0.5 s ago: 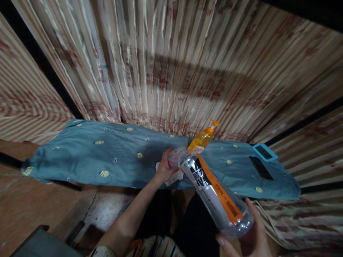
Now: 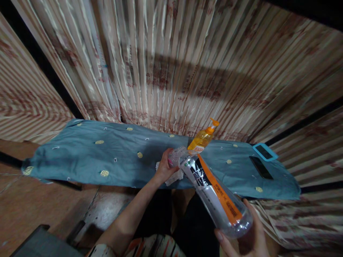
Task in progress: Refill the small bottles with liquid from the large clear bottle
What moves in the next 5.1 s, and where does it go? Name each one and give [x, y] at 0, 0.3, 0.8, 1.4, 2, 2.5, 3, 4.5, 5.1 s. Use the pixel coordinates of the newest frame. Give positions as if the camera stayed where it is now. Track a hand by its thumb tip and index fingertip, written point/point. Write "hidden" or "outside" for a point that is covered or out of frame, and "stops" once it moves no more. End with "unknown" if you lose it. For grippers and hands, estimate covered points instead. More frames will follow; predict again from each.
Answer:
left hand: [180, 167]/[173, 150] [180, 167]/[173, 150] [178, 168]/[173, 149] [179, 168]/[169, 151] [179, 166]/[169, 150] [180, 161]/[175, 149] stops
right hand: [218, 220]/[247, 202] [217, 220]/[244, 201] [218, 219]/[244, 200] [218, 218]/[244, 199] [219, 217]/[245, 198] [218, 216]/[245, 198] [220, 217]/[246, 198] [220, 213]/[244, 201] [222, 213]/[246, 197]

